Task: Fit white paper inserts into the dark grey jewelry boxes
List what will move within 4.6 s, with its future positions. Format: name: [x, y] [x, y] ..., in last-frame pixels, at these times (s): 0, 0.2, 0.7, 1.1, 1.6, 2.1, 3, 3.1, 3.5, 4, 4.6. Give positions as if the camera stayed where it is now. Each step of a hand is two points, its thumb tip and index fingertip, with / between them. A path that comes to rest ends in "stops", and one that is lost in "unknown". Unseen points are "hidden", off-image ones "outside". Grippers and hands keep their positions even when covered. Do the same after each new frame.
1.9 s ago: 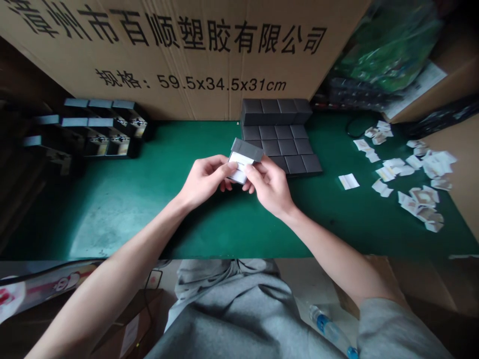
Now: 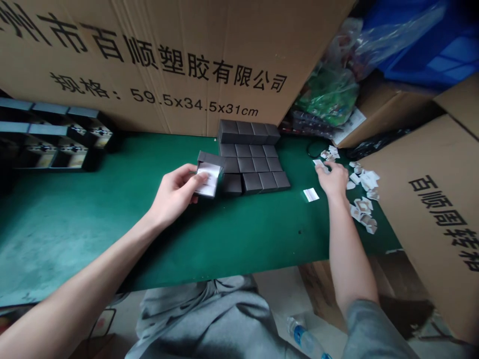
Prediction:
dark grey jewelry box: [210, 175] [208, 173] [207, 175] [206, 174] [205, 172] [213, 174] [218, 178] [218, 177] [215, 176] [215, 182] [221, 200]
white slotted insert: [207, 179] [206, 178] [205, 180] [205, 179] [203, 179] [211, 184] [215, 187] [215, 187] [213, 186] [212, 191] [216, 211]
white paper insert: [320, 165] [320, 163] [313, 146] [289, 146] [231, 170] [212, 169] [215, 171] [215, 171] [214, 166] [217, 170] [217, 194]
white paper insert: hidden hidden [305, 162] [284, 162] stops
left hand: [210, 174]/[202, 183] [207, 172]/[200, 182] [206, 173]/[199, 183] [206, 172]/[200, 183] [207, 173]/[200, 181] [211, 175]/[209, 180] [216, 180]/[214, 187] [217, 180]/[214, 189] [212, 178]/[210, 188] [213, 182]/[213, 191] [221, 200]/[216, 207]
right hand: [319, 167]/[324, 163] [312, 166]/[317, 163] [318, 146]/[316, 144] [287, 153]/[296, 141] [235, 175]/[242, 167] [227, 187]/[217, 177] [230, 175]/[219, 169] [231, 174]/[220, 170] [224, 179]/[217, 165] [222, 182]/[231, 163] [222, 187]/[224, 189]

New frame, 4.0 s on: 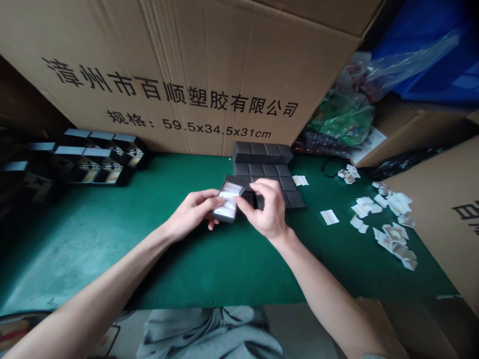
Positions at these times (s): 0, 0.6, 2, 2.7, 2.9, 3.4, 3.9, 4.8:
dark grey jewelry box: [229, 199] [234, 218] stops
white slotted insert: [225, 208] [228, 229] [232, 224] stops
white paper insert: [231, 189] [232, 214] [235, 211] stops
left hand: [227, 199]/[226, 208] [234, 218]/[228, 225] [238, 241]/[231, 221] [238, 243]/[232, 222] stops
right hand: [236, 200]/[245, 182] [236, 205]/[238, 207] [244, 200]/[236, 191] [245, 202]/[238, 195] [244, 202]/[236, 193] [242, 202]/[238, 194] [244, 203]/[235, 198] [242, 203]/[238, 194]

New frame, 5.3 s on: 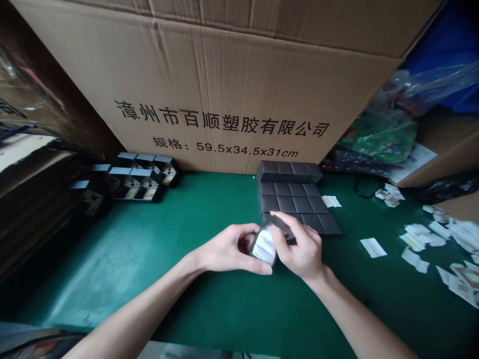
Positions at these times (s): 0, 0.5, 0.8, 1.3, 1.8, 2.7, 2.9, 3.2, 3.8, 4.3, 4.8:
dark grey jewelry box: [269, 242] [270, 247] [268, 250] [264, 247] [286, 210] [274, 184] stops
left hand: [270, 275]/[264, 249] [270, 287]/[271, 258] [268, 294]/[266, 264] [271, 273]/[255, 254] [266, 239]/[270, 246] [275, 269]/[279, 254] [273, 267]/[278, 257] [275, 267]/[279, 260] [270, 249]/[271, 251] [258, 232]/[254, 242] [233, 195]/[215, 218]
right hand: [275, 224]/[271, 215] [283, 222]/[264, 226] [278, 231]/[259, 236] [264, 248]/[252, 235] [285, 212]/[291, 194] [273, 188]/[271, 183] [281, 219]/[258, 211] unknown

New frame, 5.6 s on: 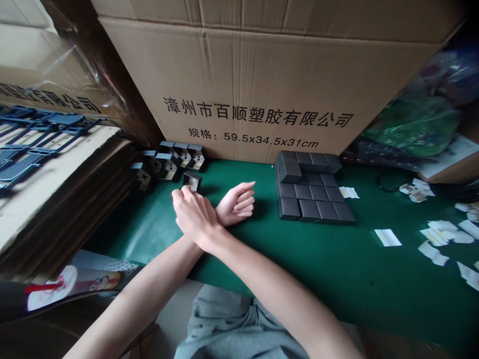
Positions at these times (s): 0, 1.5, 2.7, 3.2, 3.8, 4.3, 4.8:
dark grey jewelry box: [191, 184] [244, 184] [251, 183] [257, 182] [268, 192] [266, 192] [261, 191]
white paper insert: [348, 192] [348, 192] [366, 186] [306, 182] [287, 195] [282, 192] [279, 194]
left hand: [254, 183]/[236, 200] [241, 173]/[255, 180] [244, 164]/[261, 181] [254, 172]/[264, 179] [266, 204]/[273, 193] [268, 202]/[274, 194] [274, 203]/[271, 195]
right hand: [183, 201]/[175, 202] [283, 205]/[271, 199] [368, 189]/[372, 178] [304, 187]/[307, 173] [285, 196]/[288, 186] [286, 194]/[285, 190] [284, 194]/[283, 192]

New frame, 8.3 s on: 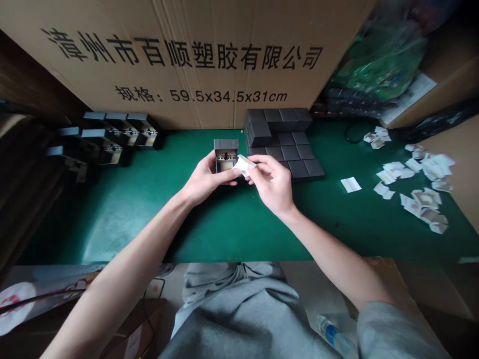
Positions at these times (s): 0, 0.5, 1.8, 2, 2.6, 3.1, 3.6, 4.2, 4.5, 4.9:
dark grey jewelry box: [226, 160] [226, 159] [228, 159] [228, 159] [228, 153] [227, 153] [226, 152] [219, 148] [228, 153] [228, 154]
left hand: [241, 172]/[236, 156] [241, 171]/[236, 155] [243, 175]/[237, 156] [242, 172]/[237, 155] [242, 175]/[230, 141] [243, 175]/[228, 143] [242, 172]/[219, 131] [237, 164]/[223, 137] [243, 175]/[230, 140] [240, 169]/[229, 142]
right hand: [246, 166]/[247, 162] [247, 166]/[247, 162] [245, 167]/[247, 162] [242, 168]/[246, 159] [242, 167]/[248, 158] [244, 167]/[250, 154] stops

